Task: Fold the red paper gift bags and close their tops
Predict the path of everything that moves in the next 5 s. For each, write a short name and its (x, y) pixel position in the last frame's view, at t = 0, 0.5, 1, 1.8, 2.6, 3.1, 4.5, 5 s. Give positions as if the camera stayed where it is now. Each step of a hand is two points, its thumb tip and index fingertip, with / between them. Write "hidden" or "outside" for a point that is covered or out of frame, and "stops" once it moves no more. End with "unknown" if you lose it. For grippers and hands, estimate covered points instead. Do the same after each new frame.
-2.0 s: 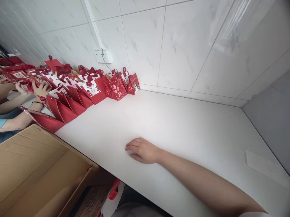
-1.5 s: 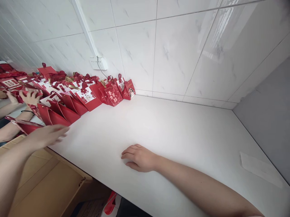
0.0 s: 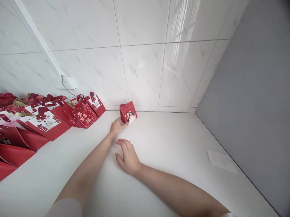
red gift bag with bride and groom picture: (129, 113) (164, 149) (167, 150) (160, 143) (160, 143) (154, 134) (150, 133) (150, 132)
left hand: (127, 123)/(123, 119) (150, 154)/(152, 141) unknown
right hand: (118, 154)/(116, 144) (156, 132)/(148, 125) (167, 131)/(162, 124) (158, 124)/(159, 128) (155, 124)/(156, 122) (156, 125)/(156, 123) (155, 137)/(156, 136) (156, 134)/(156, 134)

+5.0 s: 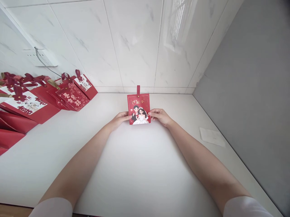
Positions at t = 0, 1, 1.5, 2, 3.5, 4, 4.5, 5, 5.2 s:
left hand: (132, 117)/(135, 115) (129, 111)/(134, 111) (134, 116)/(130, 106) (140, 124)/(131, 104) (136, 121)/(137, 109) (136, 121)/(138, 111) (136, 121)/(138, 111) (127, 110)/(131, 108) (129, 110)/(133, 106)
right hand: (148, 114)/(149, 115) (148, 113)/(147, 109) (149, 111)/(150, 113) (145, 118)/(147, 120) (147, 113)/(143, 107) (145, 117)/(143, 107) (144, 119)/(144, 106) (147, 112)/(149, 115) (147, 113)/(149, 115)

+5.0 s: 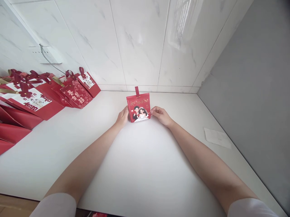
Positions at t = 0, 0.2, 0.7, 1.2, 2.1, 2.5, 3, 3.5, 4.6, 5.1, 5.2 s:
red gift bag with bride and groom picture: (139, 108) (139, 109) (140, 107) (140, 110) (139, 117) (138, 116) (138, 117) (138, 115) (145, 120) (145, 120) (144, 117)
left hand: (130, 108)/(134, 106) (132, 108)/(136, 104) (132, 106)/(138, 107) (134, 110)/(136, 106) (139, 107)/(139, 109) (137, 106)/(136, 109) (140, 109)/(138, 109) (139, 110)/(137, 107) (146, 112)/(146, 113) (144, 111)/(144, 111) (140, 110)/(140, 107)
right hand: (151, 111)/(152, 113) (151, 112)/(152, 114) (150, 110)/(147, 114) (150, 112)/(150, 115) (144, 117)/(141, 108) (145, 117)/(140, 108) (146, 118)/(145, 105) (146, 115)/(142, 106) (145, 107)/(149, 107) (147, 106)/(151, 97) (148, 107)/(152, 97)

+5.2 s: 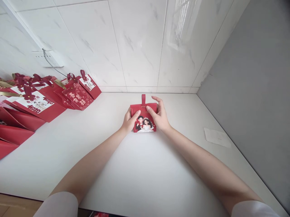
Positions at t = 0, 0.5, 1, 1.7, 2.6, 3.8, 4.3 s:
left hand: (140, 111)/(140, 108) (133, 106)/(137, 109) (132, 114)/(141, 115) (137, 112)/(135, 106) (131, 108)/(137, 107) (137, 111)/(137, 108) (137, 113)/(137, 107)
right hand: (148, 108)/(152, 98) (150, 118)/(148, 107) (152, 119)/(151, 117) (144, 120)/(150, 102) (143, 124)/(144, 106) (142, 124)/(143, 110) (142, 125)/(145, 109)

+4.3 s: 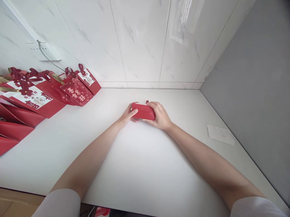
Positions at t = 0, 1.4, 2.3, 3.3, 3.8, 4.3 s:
red gift bag with bride and groom picture: (143, 112) (141, 110) (139, 105) (140, 107) (144, 105) (143, 117)
left hand: (138, 109)/(138, 103) (131, 105)/(137, 100) unknown
right hand: (143, 121)/(147, 105) (143, 121)/(149, 100) (144, 119)/(138, 115) (146, 115)/(149, 119) (151, 107)/(153, 105) (161, 100)/(157, 113)

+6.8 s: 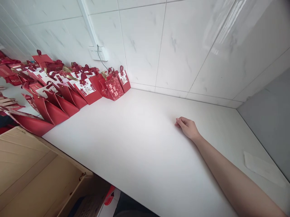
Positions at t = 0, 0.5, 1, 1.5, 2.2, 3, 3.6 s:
red gift bag with floral print: (114, 87) (114, 87) (114, 87) (114, 87) (111, 86) (128, 93) (172, 111)
right hand: (177, 119)/(177, 125) (177, 118)/(176, 125) (175, 118)/(176, 125) (175, 117)/(176, 125) (174, 116)/(175, 124) (175, 116)/(176, 124) (180, 113)/(179, 107)

